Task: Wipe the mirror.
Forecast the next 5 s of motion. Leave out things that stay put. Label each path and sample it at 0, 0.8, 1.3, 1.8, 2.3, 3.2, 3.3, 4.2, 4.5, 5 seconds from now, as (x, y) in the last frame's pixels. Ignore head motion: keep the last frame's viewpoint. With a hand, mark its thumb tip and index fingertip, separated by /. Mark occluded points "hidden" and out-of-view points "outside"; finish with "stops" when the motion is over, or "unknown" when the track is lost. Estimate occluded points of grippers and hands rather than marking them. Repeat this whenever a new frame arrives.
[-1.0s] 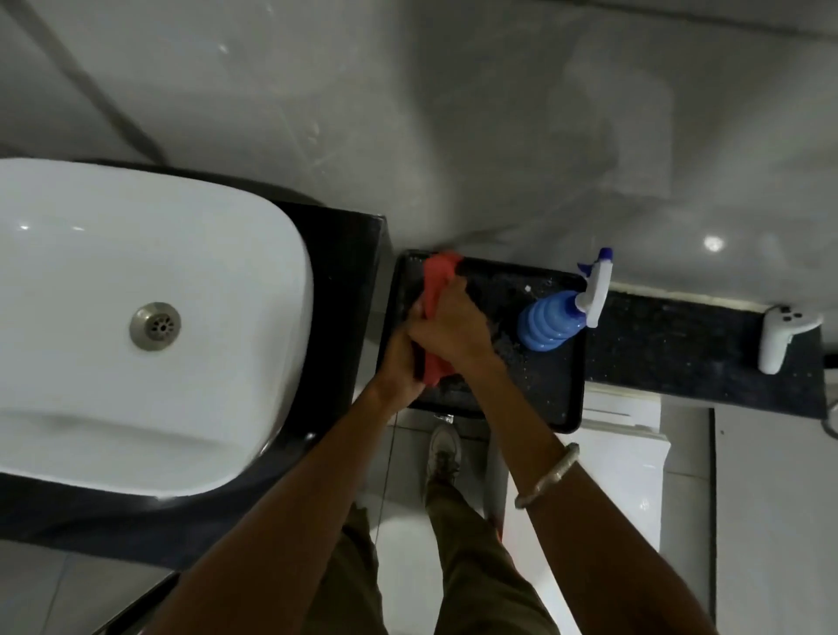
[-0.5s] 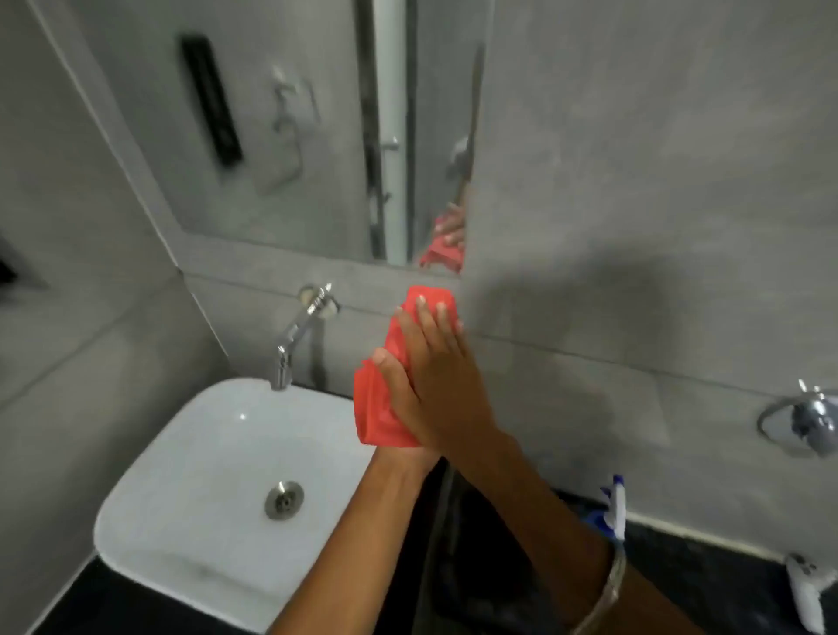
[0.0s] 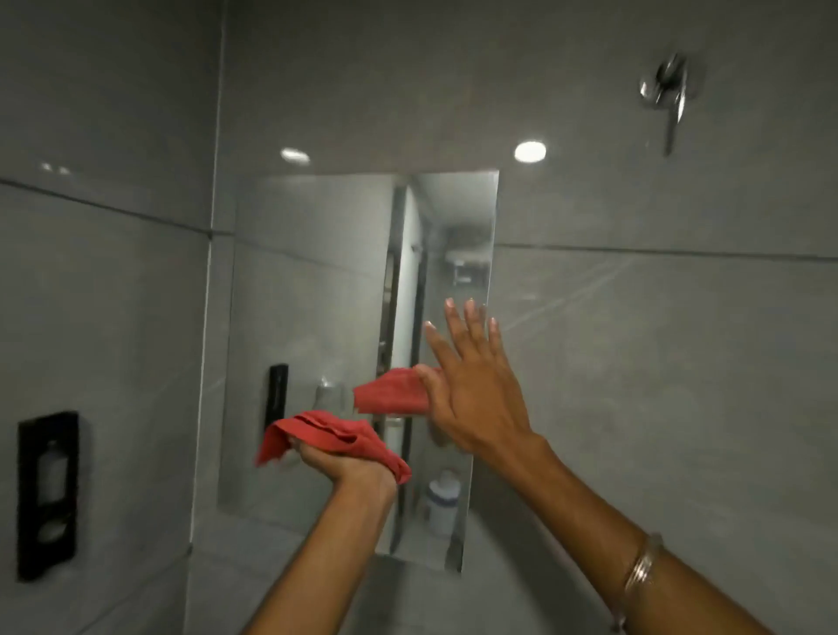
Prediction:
red cloth: (334, 441) (427, 196) (457, 210) (463, 249) (467, 231) (455, 388) (450, 441) (446, 253) (453, 215) (351, 213)
left hand: (296, 422)/(328, 395) (459, 173)/(424, 136) (494, 193)/(471, 146) (500, 238)/(482, 193) (501, 216)/(481, 171) (484, 387)/(475, 350) (480, 439)/(471, 400) (484, 257)/(474, 206) (482, 218)/(476, 168) (369, 201)/(353, 162)
right hand: (422, 363)/(429, 317) (506, 243)/(519, 197) (518, 236)/(538, 197) (516, 241)/(533, 202) (518, 243)/(535, 203) (515, 378)/(533, 339) (513, 418)/(533, 377) (497, 264)/(507, 219) (501, 237)/(519, 192) (402, 215)/(417, 172)

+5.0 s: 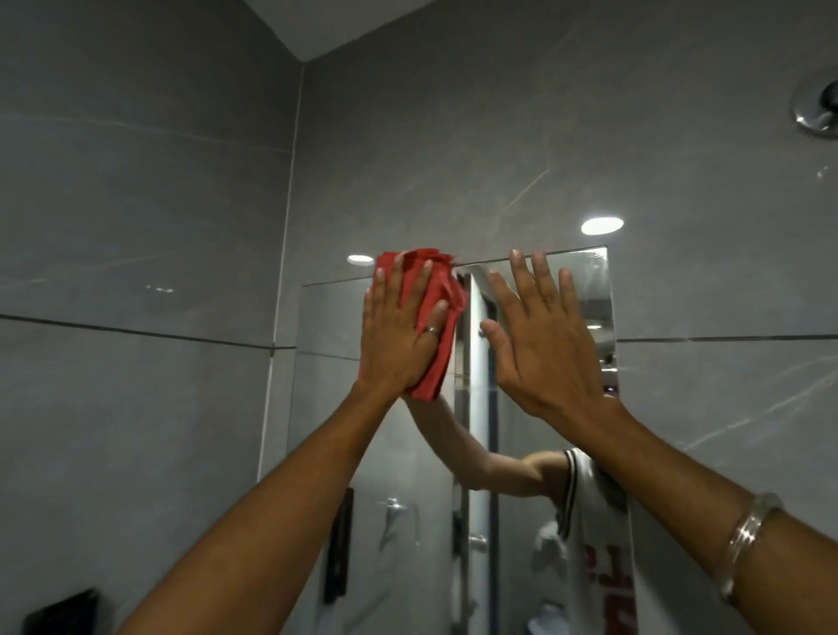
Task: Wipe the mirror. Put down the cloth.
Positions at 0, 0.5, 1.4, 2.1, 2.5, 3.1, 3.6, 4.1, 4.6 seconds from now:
red cloth: (419, 321) (341, 351) outside outside (563, 631) (474, 349) (590, 423) outside outside
left hand: (440, 306)/(419, 264) (358, 328)/(319, 305) outside/(283, 598) outside outside/(587, 562) (502, 316)/(441, 299) (636, 411)/(604, 355) outside outside
right hand: (485, 321)/(498, 268) (432, 364)/(440, 312) (430, 595)/(433, 521) outside/(639, 567) (696, 607)/(671, 515) (674, 432)/(660, 364) (702, 464)/(692, 391) outside outside

